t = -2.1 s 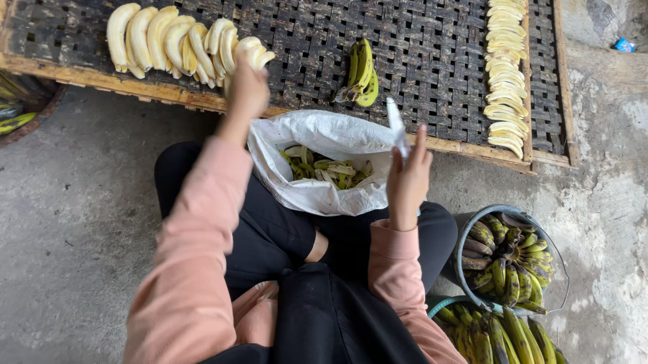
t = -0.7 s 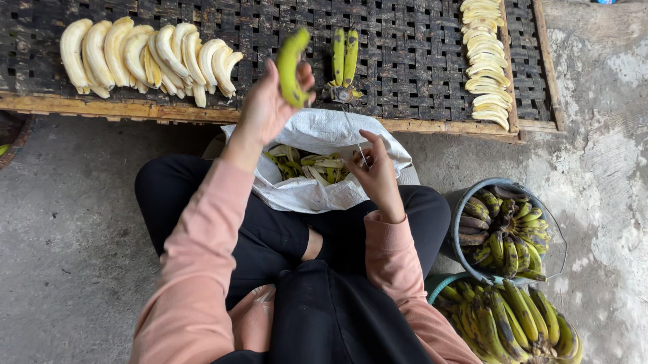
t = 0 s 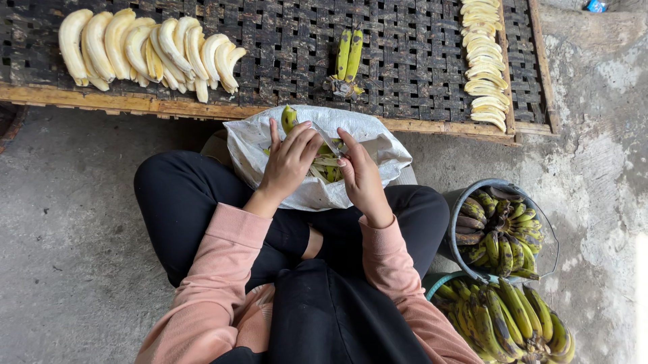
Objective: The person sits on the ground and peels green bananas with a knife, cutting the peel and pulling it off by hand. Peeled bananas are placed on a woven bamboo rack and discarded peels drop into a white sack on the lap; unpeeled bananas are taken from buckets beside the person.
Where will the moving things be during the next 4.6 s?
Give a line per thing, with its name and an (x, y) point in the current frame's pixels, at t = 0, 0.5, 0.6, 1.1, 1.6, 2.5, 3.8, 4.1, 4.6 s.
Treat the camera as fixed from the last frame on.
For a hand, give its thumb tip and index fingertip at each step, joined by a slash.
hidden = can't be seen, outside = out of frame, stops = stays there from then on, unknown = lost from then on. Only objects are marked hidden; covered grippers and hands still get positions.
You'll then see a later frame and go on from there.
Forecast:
kitchen knife: (333, 148) (346, 157) (343, 160) (354, 145) (369, 147) (366, 147) (359, 148) (371, 150) (389, 152)
small banana: (291, 129) (322, 148) (303, 132) (319, 140) (275, 121) (310, 139) (325, 146) (347, 146) (367, 146)
left hand: (316, 150)/(318, 140) (320, 153)/(323, 130) (294, 132)/(306, 117) (319, 152)/(323, 135) (260, 118)/(269, 105) (311, 138)/(319, 131) (321, 144)/(323, 138) (311, 141)/(314, 137) (292, 144)/(294, 147)
right hand: (339, 159)/(342, 132) (360, 141)/(334, 149) (355, 143)/(334, 155) (330, 150)/(341, 125) (345, 144)/(342, 143) (343, 142)/(339, 139) (336, 161)/(342, 141) (345, 157)/(348, 150) (362, 155)/(362, 146)

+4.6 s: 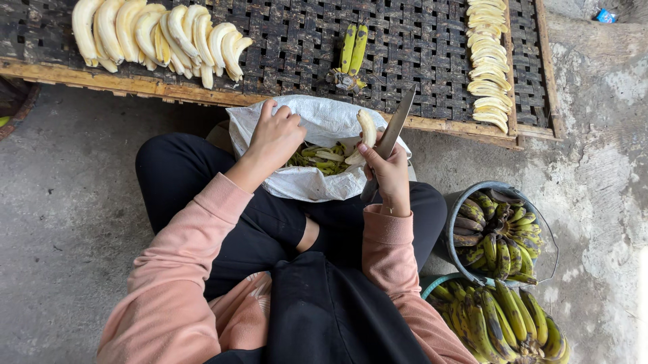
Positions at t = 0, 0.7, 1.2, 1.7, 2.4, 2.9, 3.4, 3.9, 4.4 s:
kitchen knife: (388, 144) (335, 155) (315, 158) (329, 142) (345, 122) (386, 122) (390, 123) (393, 121) (335, 129)
small banana: (366, 134) (297, 126) (302, 115) (321, 145) (296, 129) hidden hidden hidden hidden
small banana: (358, 50) (358, 50) (358, 50) (358, 50) (358, 50) (358, 50) (368, 58) (321, 22) (321, 125)
left hand: (293, 133)/(294, 137) (264, 98)/(285, 90) (270, 78)/(295, 73) (295, 101)/(316, 109) (316, 114)/(314, 105) outside (363, 83)/(361, 61) (339, 25)/(329, 13) (315, 125)/(319, 106)
right hand: (360, 145)/(362, 137) (337, 167)/(335, 133) (323, 177)/(321, 141) (329, 163)/(327, 133) (343, 140)/(368, 108) (381, 131)/(408, 106) (385, 135)/(408, 116) (387, 130)/(409, 107) (333, 147)/(346, 113)

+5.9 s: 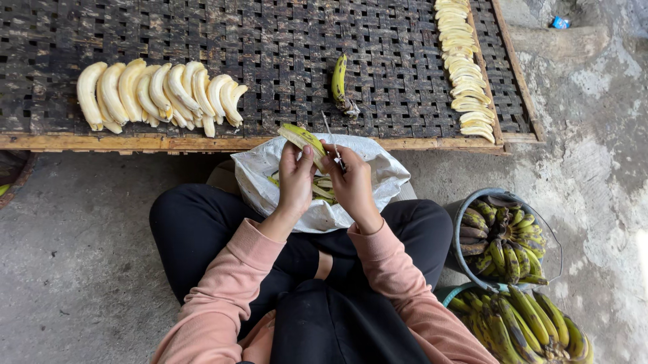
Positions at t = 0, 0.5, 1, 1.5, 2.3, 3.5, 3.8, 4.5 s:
kitchen knife: (335, 150) (372, 119) (369, 132) (373, 139) (391, 145) (321, 162) (313, 160) hidden
small banana: (305, 144) (331, 109) (345, 131) (316, 108) (366, 146) (294, 125) (299, 120) (323, 154)
left hand: (308, 145)/(310, 135) (318, 106)/(332, 102) (328, 136)/(328, 138) (321, 130)/(318, 115) (348, 161)/(347, 152) (266, 96)/(278, 84) (263, 88)/(281, 74) (305, 124)/(319, 116)
right hand: (325, 157)/(326, 143) (354, 123)/(358, 105) (355, 134)/(352, 133) (360, 153)/(372, 127) (364, 148)/(364, 135) (326, 170)/(320, 137) (325, 175)/(320, 143) (331, 163)/(326, 135)

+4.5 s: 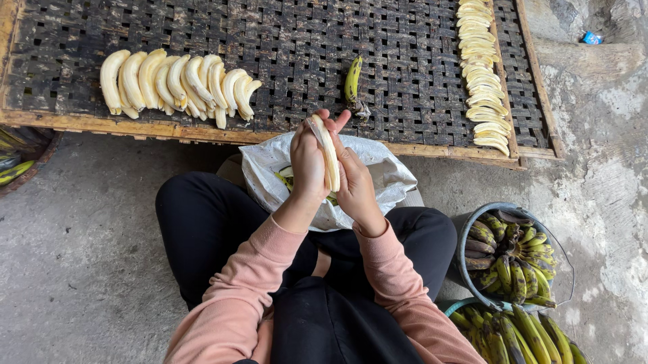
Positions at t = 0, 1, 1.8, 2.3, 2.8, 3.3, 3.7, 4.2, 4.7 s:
kitchen knife: hidden (352, 94) (389, 171) (338, 180) (344, 182) (351, 172) (360, 170) (381, 167) (368, 173)
small banana: (327, 152) (162, 65) stops
small banana: (352, 80) (352, 79) (293, 142) (328, 165) (337, 170) (327, 167) (298, 175) (348, 171) (310, 162)
dark banana crown stem: (359, 109) (359, 108) (374, 165) hidden hidden hidden hidden hidden hidden
left hand: (313, 121)/(327, 114) (238, 59)/(215, 25) (310, 148)/(300, 129) (315, 156)/(322, 156) (323, 163)/(330, 161) (321, 170)/(332, 158) (299, 168)/(306, 158) (348, 181)/(346, 161) (299, 149)/(305, 144)
right hand: (335, 162)/(332, 133) (355, 114)/(360, 96) (367, 173)/(381, 155) (341, 196)/(358, 155) (343, 195)/(359, 164) (357, 178)/(351, 166) (367, 174)/(364, 155) (363, 167)/(360, 167) (351, 177)/(354, 160)

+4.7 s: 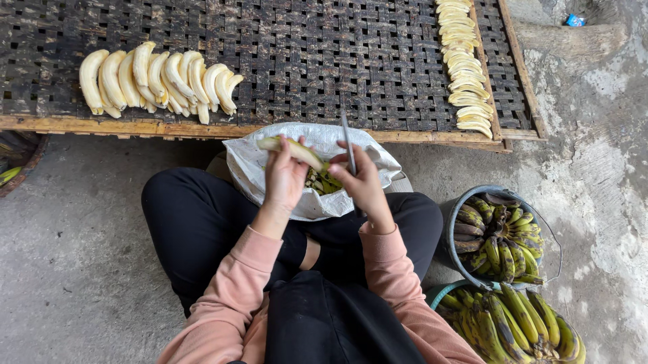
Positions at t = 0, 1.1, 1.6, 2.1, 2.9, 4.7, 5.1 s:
kitchen knife: (350, 160) (346, 151) (350, 164) (351, 170) (321, 165) (565, 357) outside
small banana: (292, 152) (320, 151) (272, 143) (300, 128) (310, 129) hidden hidden
left hand: (281, 140)/(287, 135) (322, 161)/(320, 138) (253, 126)/(268, 118) (277, 102)/(295, 93) (288, 102)/(306, 102) unknown
right hand: (333, 164)/(336, 147) (326, 157)/(326, 146) (337, 172)/(337, 152) (337, 174)/(350, 136) (331, 180)/(329, 151) (588, 362)/(585, 351) outside

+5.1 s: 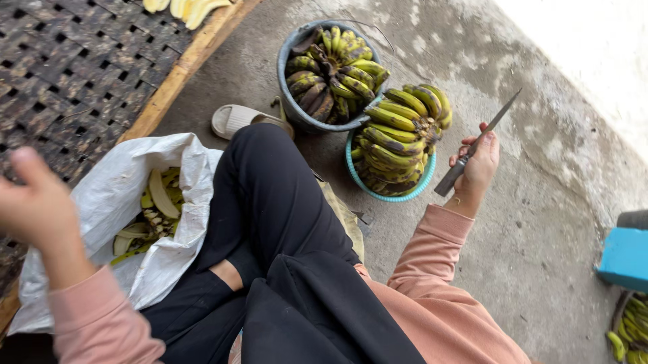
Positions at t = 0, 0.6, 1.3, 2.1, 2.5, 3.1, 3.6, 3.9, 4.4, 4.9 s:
kitchen knife: (476, 145) (397, 107) (328, 48) (437, 162) (437, 154) (439, 143) (392, 37) (95, 47) (19, 237) (149, 136)
bunch of green bananas: (390, 160) (390, 160) (390, 160) (395, 156) (396, 151) (396, 147) (349, 70) (96, 84) outside outside
right hand: (492, 133)/(483, 124) (385, 96)/(383, 88) (333, 57)/(339, 54) (432, 141)/(430, 151) (431, 136)/(429, 143) (431, 127)/(433, 127) (362, 55)/(380, 53) (97, 77)/(92, 43) outside (129, 155)/(123, 141)

